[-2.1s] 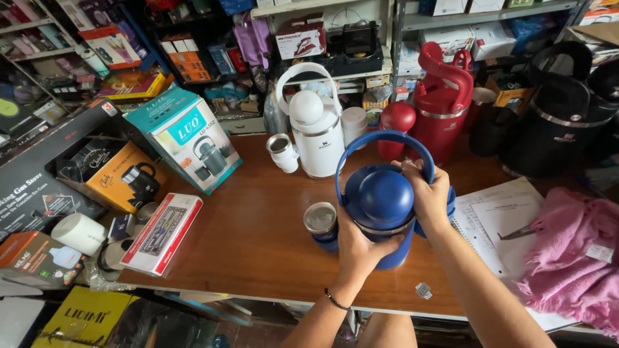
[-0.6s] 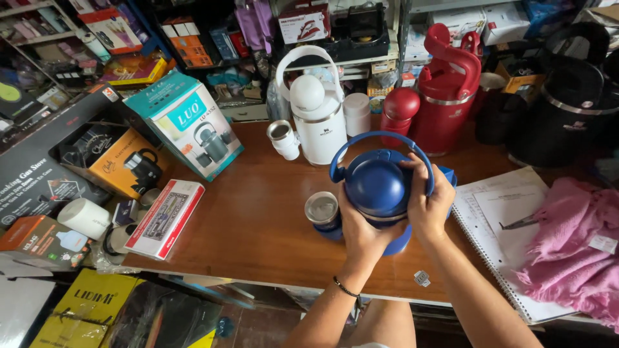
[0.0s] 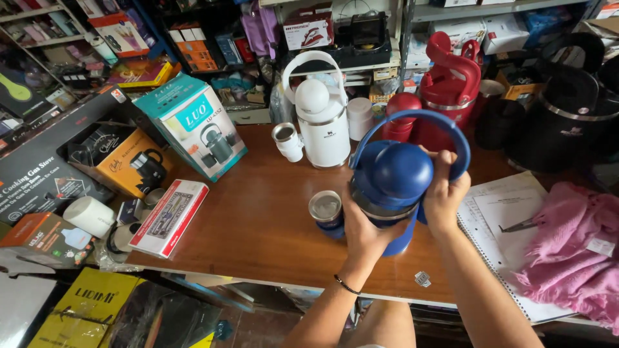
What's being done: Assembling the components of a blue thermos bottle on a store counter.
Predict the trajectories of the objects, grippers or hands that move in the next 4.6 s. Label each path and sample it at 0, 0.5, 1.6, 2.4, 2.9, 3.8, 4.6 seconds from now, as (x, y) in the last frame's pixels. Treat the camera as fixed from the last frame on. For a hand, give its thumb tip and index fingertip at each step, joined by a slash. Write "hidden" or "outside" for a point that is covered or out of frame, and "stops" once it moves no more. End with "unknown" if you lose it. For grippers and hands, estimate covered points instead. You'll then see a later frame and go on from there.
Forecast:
right hand: (445, 151)/(421, 157) (428, 155)/(409, 160) (423, 150)/(403, 160) (420, 144)/(406, 157) (419, 144)/(404, 156) (421, 147)/(407, 160) (422, 152)/(408, 161)

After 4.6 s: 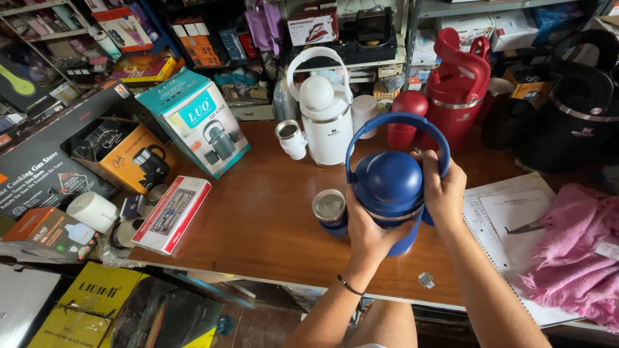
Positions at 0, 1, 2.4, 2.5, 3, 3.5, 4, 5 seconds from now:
left hand: (416, 223)/(347, 175) (414, 222)/(347, 176) (418, 224)/(350, 178) (418, 222)/(350, 178) (418, 221)/(350, 176) (396, 203)/(345, 176) (402, 214)/(345, 183) (420, 223)/(350, 174)
right hand: (429, 151)/(414, 159) (429, 168)/(425, 166) (434, 159)/(425, 162) (430, 162)/(424, 164) (409, 193)/(416, 177) (382, 216)/(404, 185) (396, 227)/(394, 201) (409, 200)/(412, 185)

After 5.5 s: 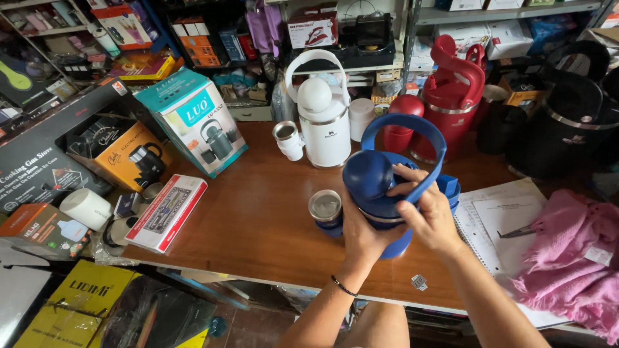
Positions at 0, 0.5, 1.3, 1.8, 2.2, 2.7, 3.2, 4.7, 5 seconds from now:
left hand: (410, 222)/(345, 177) (385, 211)/(355, 182) (410, 222)/(356, 184) (417, 220)/(356, 180) (416, 220)/(355, 175) (411, 219)/(360, 174) (398, 215)/(351, 179) (383, 236)/(345, 176) (379, 240)/(352, 184)
right hand: (399, 204)/(391, 193) (354, 213)/(371, 197) (382, 209)/(384, 135) (371, 196)/(356, 132) (362, 191)/(364, 133) (357, 184)/(370, 133) (417, 148)/(420, 110) (396, 219)/(395, 213) (403, 221)/(402, 214)

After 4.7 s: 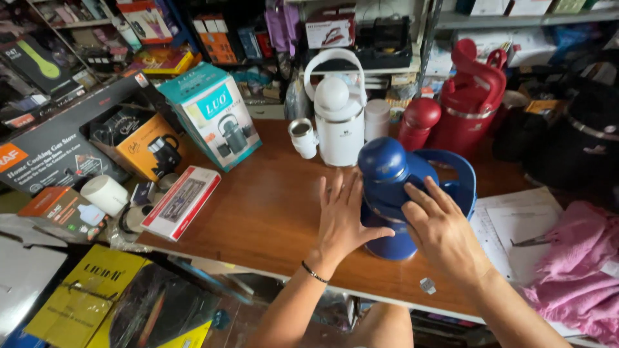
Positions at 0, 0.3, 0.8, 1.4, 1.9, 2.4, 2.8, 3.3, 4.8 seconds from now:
blue thermos body with attached side cups: (391, 235) (391, 236) (392, 235) (391, 235) (391, 235) (392, 232) (392, 231) (391, 231) (410, 240)
blue domed thermos lid with carry handle: (397, 180) (392, 181) (393, 185) (391, 185) (392, 188) (395, 184) (396, 182) (398, 186) (415, 191)
left hand: (395, 233)/(359, 172) (390, 238)/(366, 182) (388, 240)/(359, 204) (387, 238)/(360, 193) (386, 239)/(358, 205) (350, 167)/(355, 149) (400, 138)/(393, 158) (374, 156)/(373, 165) (402, 246)/(387, 240)
right hand: (409, 218)/(409, 211) (416, 219)/(416, 213) (435, 218)/(420, 203) (425, 212)/(413, 209) (432, 207)/(431, 206) (432, 254)/(459, 230) (379, 254)/(391, 238) (386, 236)/(434, 209) (420, 235)/(412, 164)

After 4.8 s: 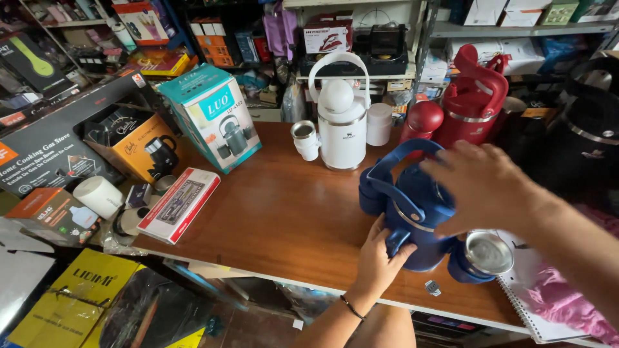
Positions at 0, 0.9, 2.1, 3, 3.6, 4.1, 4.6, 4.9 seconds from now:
blue thermos body with attached side cups: (419, 240) (417, 229) (425, 229) (427, 222) (426, 227) (426, 226) (422, 225) (419, 221)
blue domed thermos lid with carry handle: (426, 190) (445, 180) (446, 179) (439, 168) (443, 173) stops
left hand: (412, 246)/(397, 239) (421, 244)/(404, 238) (423, 244)/(408, 238) (425, 241)/(409, 231) (430, 244)/(419, 245) (417, 245)/(424, 241) (423, 246)/(425, 241) (435, 249)/(433, 241)
right hand: (432, 234)/(424, 164) (423, 186)/(431, 168) (460, 197)/(475, 193) (465, 196)/(469, 183) (455, 204)/(456, 188) (451, 204)/(470, 197) (445, 198)/(464, 193) (435, 195)/(451, 187)

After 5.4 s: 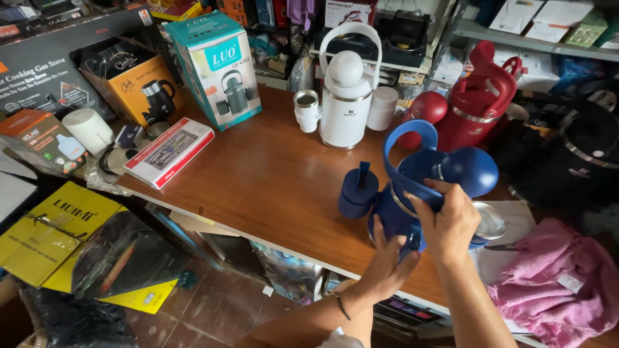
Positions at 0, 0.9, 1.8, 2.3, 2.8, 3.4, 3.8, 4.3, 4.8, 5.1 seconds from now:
blue thermos body with attached side cups: (399, 218) (405, 232) (407, 222) (405, 220) (397, 215) (401, 213) (399, 215) (393, 211) (397, 212) (399, 213)
blue domed thermos lid with carry handle: (435, 178) (437, 181) (440, 172) (434, 168) (429, 164) (430, 164) (424, 161) (421, 159) (429, 163) (427, 162)
left hand: (415, 252)/(412, 242) (437, 203)/(447, 153) (473, 178)/(464, 114) (455, 179)/(456, 125) (457, 172)/(449, 120) (461, 166)/(441, 116) (456, 160)/(433, 113) (451, 163)/(435, 109) (443, 204)/(455, 110) (450, 192)/(448, 112)
right hand: (410, 194)/(433, 188) (377, 252)/(419, 233) (428, 249)/(435, 247) (435, 241)/(435, 232) (436, 224)/(435, 218) (436, 226)/(435, 221) (427, 237)/(429, 221) (417, 236)/(427, 240) (421, 237)/(425, 235) (421, 237)/(425, 235)

